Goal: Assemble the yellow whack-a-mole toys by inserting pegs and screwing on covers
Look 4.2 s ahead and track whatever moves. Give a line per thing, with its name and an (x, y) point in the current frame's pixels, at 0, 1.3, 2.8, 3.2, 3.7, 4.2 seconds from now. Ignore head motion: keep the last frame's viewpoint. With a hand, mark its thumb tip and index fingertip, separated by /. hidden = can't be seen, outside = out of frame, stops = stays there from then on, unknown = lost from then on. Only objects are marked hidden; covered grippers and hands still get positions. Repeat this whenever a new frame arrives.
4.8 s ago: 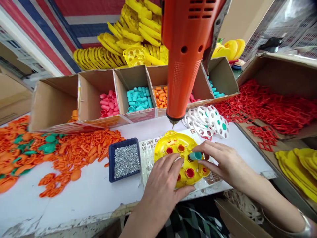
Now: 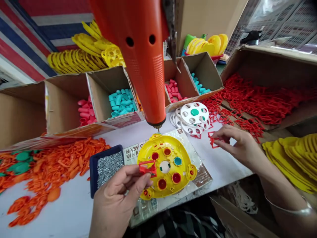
red plastic double frame: (147, 168) (141, 176) (154, 165) (153, 164) (154, 161) (154, 161)
red plastic double frame: (214, 139) (172, 157) stops
red plastic double frame: hidden (218, 141) (218, 141) (218, 141) (223, 139) (229, 170)
left hand: (148, 173)/(144, 170) (136, 181)/(133, 182) (148, 165)/(146, 167) (146, 162)/(147, 166) (150, 161)/(149, 161) (185, 187)/(183, 169)
right hand: (213, 140)/(211, 141) (172, 157)/(172, 157) (200, 156)/(200, 160) (221, 154)/(222, 152) (226, 146)/(222, 145) (230, 170)/(233, 177)

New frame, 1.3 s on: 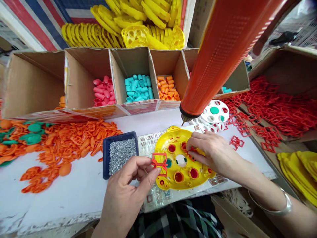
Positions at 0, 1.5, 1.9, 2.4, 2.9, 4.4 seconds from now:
red plastic double frame: (159, 164) (170, 156) (169, 155) (173, 151) stops
red plastic double frame: (237, 142) (237, 142) (237, 142) (238, 141) (260, 172) (188, 175)
left hand: (155, 168)/(152, 168) (165, 155)/(163, 156) (164, 151)/(164, 155) (171, 151)/(168, 151) (218, 182)/(213, 164) (177, 177)/(181, 172)
right hand: (190, 150)/(189, 151) (222, 154)/(222, 158) (241, 155)/(241, 154) (239, 149)/(235, 147) (265, 173)/(264, 180) (197, 177)/(189, 168)

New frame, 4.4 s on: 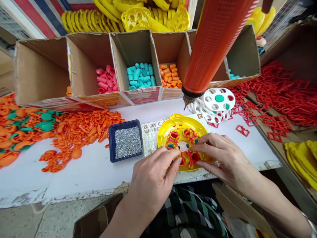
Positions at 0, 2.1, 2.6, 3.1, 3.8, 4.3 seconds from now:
yellow toy shell with holes: (183, 142) hidden hidden (190, 141) hidden hidden
red plastic double frame: (189, 159) (180, 153) (180, 153) (180, 153) hidden hidden
flat yellow cover: hidden outside outside (310, 173) (190, 157) (189, 145)
right hand: (197, 159)/(190, 151) outside outside unknown

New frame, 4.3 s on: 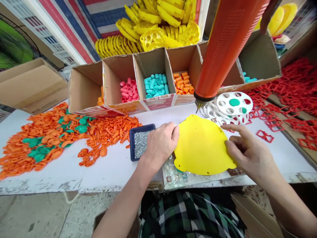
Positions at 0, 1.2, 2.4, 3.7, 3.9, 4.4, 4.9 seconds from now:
left hand: (176, 128)/(174, 136) (171, 154)/(174, 147) (178, 158)/(183, 159) (199, 151)/(200, 134) (201, 152)/(200, 134) (196, 146)/(194, 134) (197, 147)/(195, 133)
right hand: (225, 142)/(220, 131) (241, 160)/(234, 148) (232, 164)/(232, 149) (218, 134)/(207, 125) (201, 127)/(194, 122) (198, 126)/(194, 122) (196, 126)/(192, 123)

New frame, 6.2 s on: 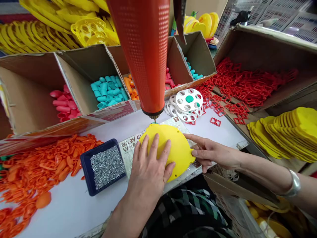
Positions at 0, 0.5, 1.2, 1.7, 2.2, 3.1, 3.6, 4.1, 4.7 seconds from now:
flat yellow cover: (165, 151) (165, 152) (165, 154) (165, 154) (163, 154) (168, 157) stops
orange electric screwdriver: (145, 50) (145, 50) (145, 50) (145, 50) (145, 50) (162, 70) (152, 58) (160, 79) hidden
left hand: (170, 160)/(169, 142) (169, 157)/(169, 142) (175, 147)/(175, 134) (174, 148)/(175, 134) (174, 147)/(174, 134) (116, 173)/(116, 176) (108, 170)/(107, 180) (123, 163)/(126, 159) (145, 156)/(153, 152)
right hand: (189, 153)/(179, 136) (188, 149)/(180, 134) (190, 147)/(180, 139) (189, 143)/(180, 133) (198, 127)/(189, 122) (142, 36)/(115, 49) unknown

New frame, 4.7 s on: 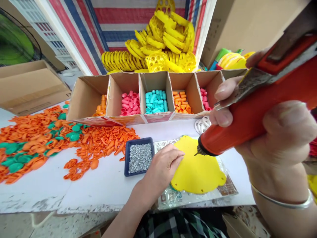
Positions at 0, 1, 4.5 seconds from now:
orange electric screwdriver: (265, 99) (285, 86) (266, 113)
left hand: (181, 157)/(187, 156) (186, 159)/(196, 140) (143, 154)/(144, 160)

